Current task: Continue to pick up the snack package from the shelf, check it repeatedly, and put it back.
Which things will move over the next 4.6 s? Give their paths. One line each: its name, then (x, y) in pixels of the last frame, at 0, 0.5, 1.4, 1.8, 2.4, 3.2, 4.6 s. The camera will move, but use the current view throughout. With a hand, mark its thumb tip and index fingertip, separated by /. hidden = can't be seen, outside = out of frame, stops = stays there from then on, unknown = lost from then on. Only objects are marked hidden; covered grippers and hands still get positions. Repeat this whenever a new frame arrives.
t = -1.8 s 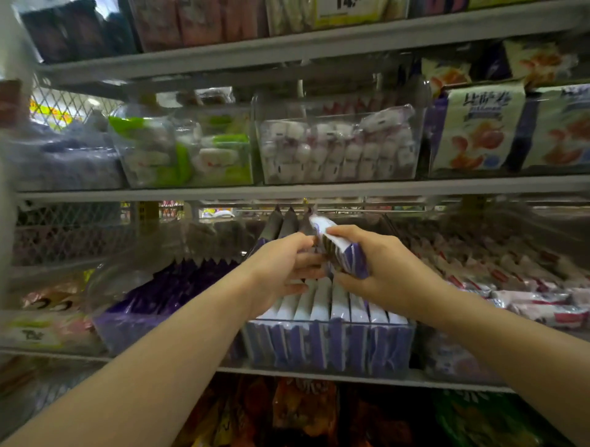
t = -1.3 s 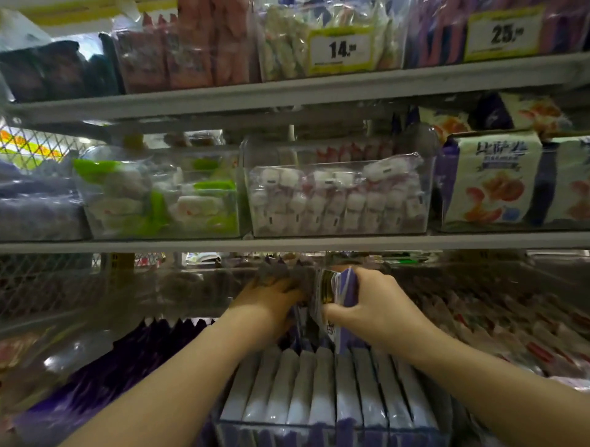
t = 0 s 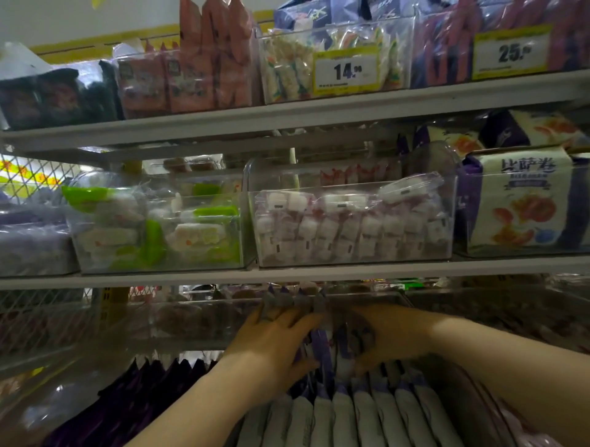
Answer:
purple and white seaweed roll packet: hidden hidden (359, 348) (402, 359) outside outside outside
left hand: (318, 353)/(324, 302) (341, 345)/(353, 332) (343, 355)/(345, 345) (341, 350)/(356, 321) (336, 436)/(354, 421) outside outside
right hand: (349, 363)/(324, 315) (357, 376)/(357, 372) (353, 310)/(355, 319) (385, 326)/(394, 332) outside outside outside

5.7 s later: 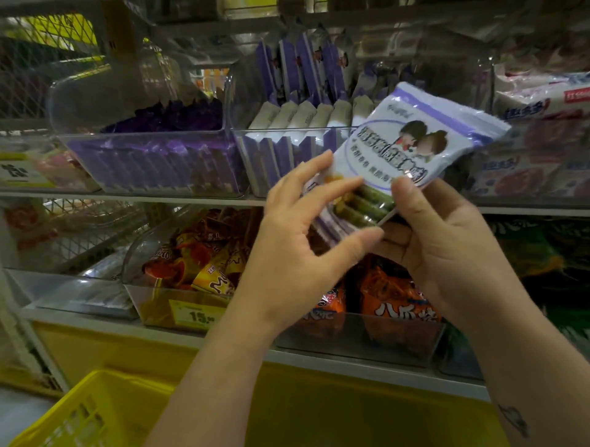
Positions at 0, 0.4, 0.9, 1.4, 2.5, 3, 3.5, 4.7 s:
purple and white seaweed roll packet: (398, 166) (370, 163) (357, 215) (342, 228) (341, 252) (366, 179) (349, 184) (366, 153)
left hand: (379, 233)/(371, 180) (360, 227)/(369, 177) (331, 210)/(318, 154) (324, 229)/(329, 192) (322, 203)/(319, 161) (369, 214)/(340, 136) (357, 225)/(312, 120) (364, 204)/(320, 126)
right hand: (406, 183)/(379, 163) (400, 185)/(374, 156) (374, 236)/(372, 194) (352, 249)/(356, 179) (360, 241)/(312, 238) (390, 182)/(360, 168) (361, 204)/(338, 169) (394, 159)/(353, 148)

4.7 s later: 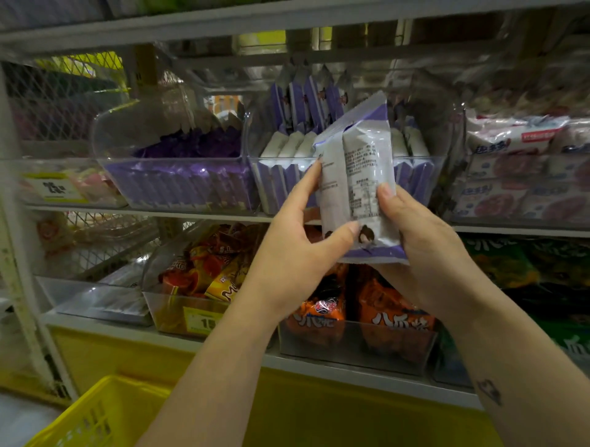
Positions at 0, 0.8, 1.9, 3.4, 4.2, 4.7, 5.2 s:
purple and white seaweed roll packet: (360, 182) (361, 102) (399, 66) (368, 92) (344, 110) (342, 127) (361, 113)
left hand: (358, 222)/(322, 158) (348, 74)/(351, 35) (330, 111)/(358, 84) (324, 79)/(339, 73) (313, 76)/(324, 60) (316, 83)/(326, 70) (327, 87)/(341, 71)
right hand: (380, 187)/(349, 177) (363, 94)/(399, 25) (386, 62)/(392, 51) (355, 70)/(362, 70) (324, 116)/(321, 92) (331, 138)/(338, 137) (351, 121)/(349, 110)

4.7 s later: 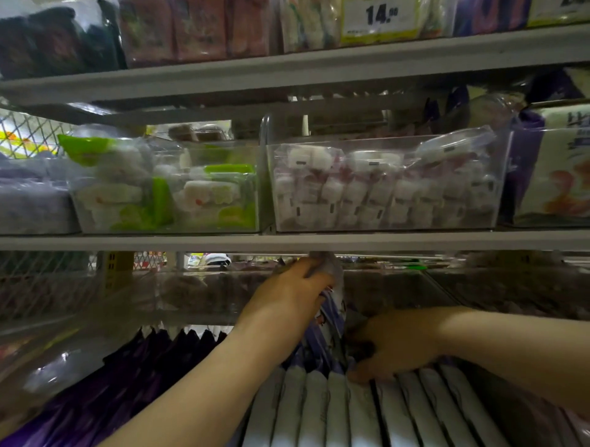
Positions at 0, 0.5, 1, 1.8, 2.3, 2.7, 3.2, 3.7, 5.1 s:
purple and white seaweed roll packet: (354, 348) (377, 334) (387, 333) hidden hidden hidden hidden hidden hidden
purple and white seaweed roll packet: hidden hidden hidden hidden (401, 332) (433, 317) (562, 379) outside outside
left hand: (318, 297)/(329, 281) (332, 304)/(345, 282) (366, 334)/(362, 288) (362, 351)/(362, 337) (361, 349)/(362, 334) (366, 333)/(382, 294) (374, 309)/(372, 295) outside outside
right hand: (345, 375)/(347, 353) (369, 350)/(359, 324) (372, 329)/(365, 320) (389, 350)/(382, 362) (374, 311)/(391, 308) (413, 299)/(423, 304) (572, 415)/(566, 391) outside outside

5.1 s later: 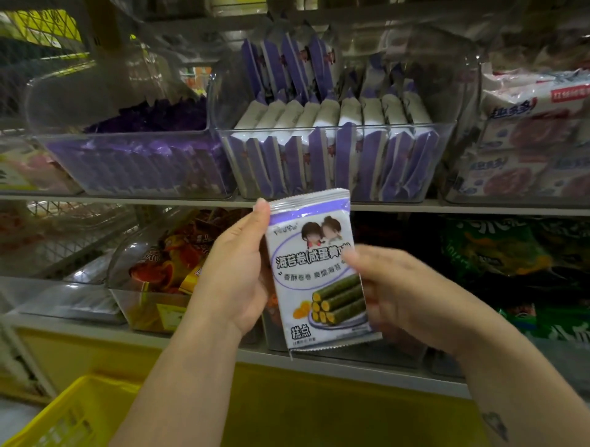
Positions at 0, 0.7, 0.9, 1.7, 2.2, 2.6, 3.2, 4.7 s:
purple and white seaweed roll packet: (318, 272) (362, 206) (369, 199) (329, 179) (330, 222) (324, 249) (300, 237) (335, 236)
left hand: (268, 200)/(304, 213) (320, 274)/(325, 198) (321, 264)/(327, 196) (345, 232)/(325, 168) (313, 242)/(330, 201) (307, 234)/(288, 164) (259, 238)/(253, 206) (300, 225)/(262, 157)
right hand: (332, 252)/(307, 265) (378, 212)/(344, 212) (387, 201)/(350, 200) (363, 204)/(323, 186) (365, 234)/(352, 190) (341, 266)/(333, 221) (368, 257)/(365, 230) (355, 247)/(314, 236)

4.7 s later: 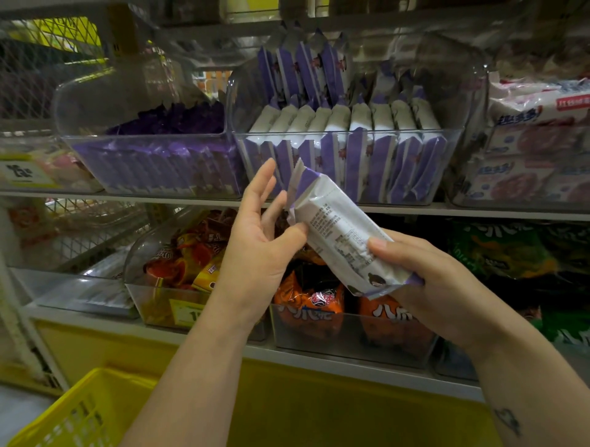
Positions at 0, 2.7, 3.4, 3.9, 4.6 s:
purple and white seaweed roll packet: (346, 235) (409, 4) (363, 70) (360, 73) (365, 76)
left hand: (312, 225)/(278, 159) (349, 88)/(355, 85) unknown
right hand: (365, 246)/(326, 235) outside (341, 81)/(337, 39) (343, 79)/(333, 28) (370, 73)/(345, 62)

